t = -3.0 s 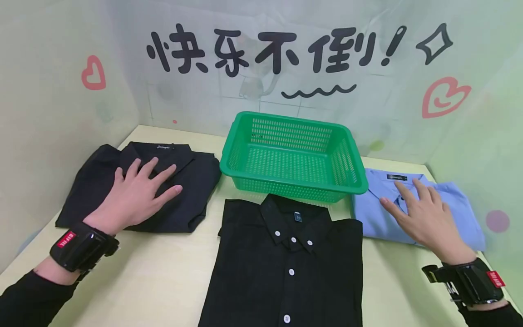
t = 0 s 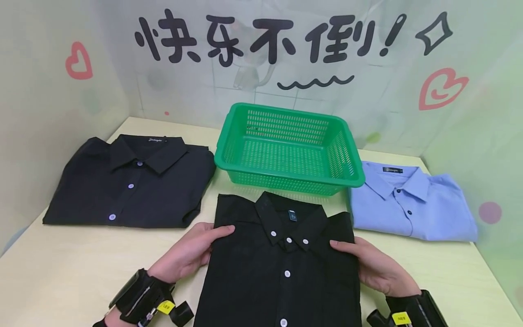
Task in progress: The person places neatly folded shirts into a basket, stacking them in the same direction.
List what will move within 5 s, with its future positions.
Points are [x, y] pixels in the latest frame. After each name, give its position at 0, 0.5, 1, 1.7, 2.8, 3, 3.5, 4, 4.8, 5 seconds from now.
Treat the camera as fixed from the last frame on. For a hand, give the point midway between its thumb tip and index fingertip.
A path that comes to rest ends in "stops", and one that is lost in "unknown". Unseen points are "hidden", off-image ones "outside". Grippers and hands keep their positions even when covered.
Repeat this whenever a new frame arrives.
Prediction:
black shirt with white buttons: [285, 268] [286, 268] [284, 267] [289, 256] [289, 219] [291, 215] [294, 199] [299, 173] [297, 143] [295, 142]
left hand: [235, 231] [234, 228] [227, 224] [214, 225] [215, 194] [216, 189] [227, 166] [236, 138] [246, 112] [246, 107]
right hand: [323, 238] [325, 238] [328, 235] [335, 221] [334, 190] [337, 186] [340, 173] [342, 148] [333, 123] [330, 124]

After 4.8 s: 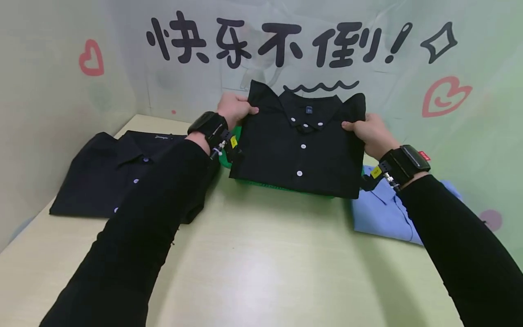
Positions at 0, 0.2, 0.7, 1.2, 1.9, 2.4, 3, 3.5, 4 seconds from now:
black shirt with white buttons: [302, 145] [300, 144] [293, 145] [294, 146] [292, 151] stops
left hand: [252, 113] [252, 109] [246, 122] [251, 122] [248, 115] [252, 121] [217, 153] [154, 161] [100, 159]
right hand: [337, 126] [334, 128] [328, 138] [328, 138] [320, 129] [313, 128] [296, 167] [257, 197] [232, 197]

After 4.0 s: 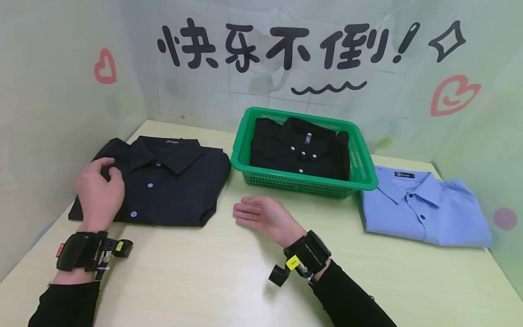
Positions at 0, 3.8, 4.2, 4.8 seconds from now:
dark navy folded shirt: [151, 183] [169, 213] stops
left hand: [114, 163] [142, 180] unknown
right hand: [243, 199] [199, 211] [198, 216] [199, 218]

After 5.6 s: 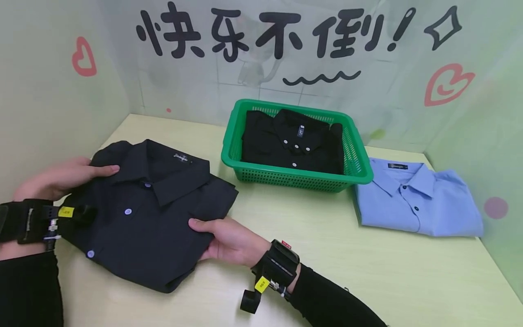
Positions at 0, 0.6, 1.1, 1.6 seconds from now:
dark navy folded shirt: [145, 215] [135, 197] [143, 177] hidden
left hand: [120, 178] [98, 159] [94, 139] unknown
right hand: [184, 218] [188, 209] [207, 188] unknown

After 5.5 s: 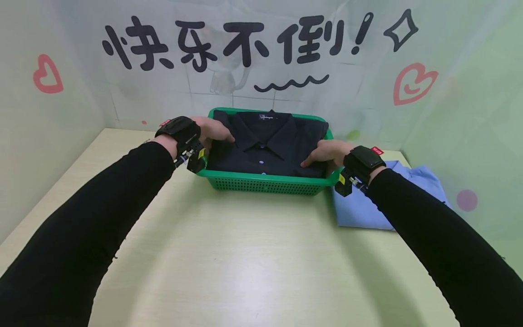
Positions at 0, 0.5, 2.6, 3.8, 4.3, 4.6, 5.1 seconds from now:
light blue folded shirt: [376, 203] [376, 203] [376, 203] [398, 231] [398, 246] [396, 246] [397, 242]
left hand: [229, 139] [227, 137] [322, 211] [340, 235] [333, 244] [317, 225] [316, 222]
right hand: [302, 159] [303, 156] [439, 201] unknown

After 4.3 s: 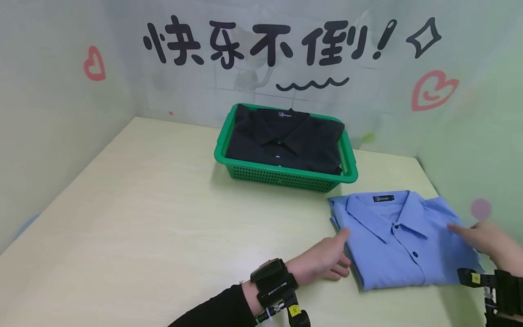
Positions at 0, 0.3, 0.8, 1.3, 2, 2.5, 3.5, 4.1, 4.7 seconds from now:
light blue folded shirt: [406, 242] [404, 242] [406, 242] [402, 242] [382, 243] [377, 243] [344, 248] [288, 249] [273, 240]
left hand: [343, 238] [328, 219] [327, 217] [331, 214] [324, 213] [323, 221] [297, 225] [248, 220] [232, 210]

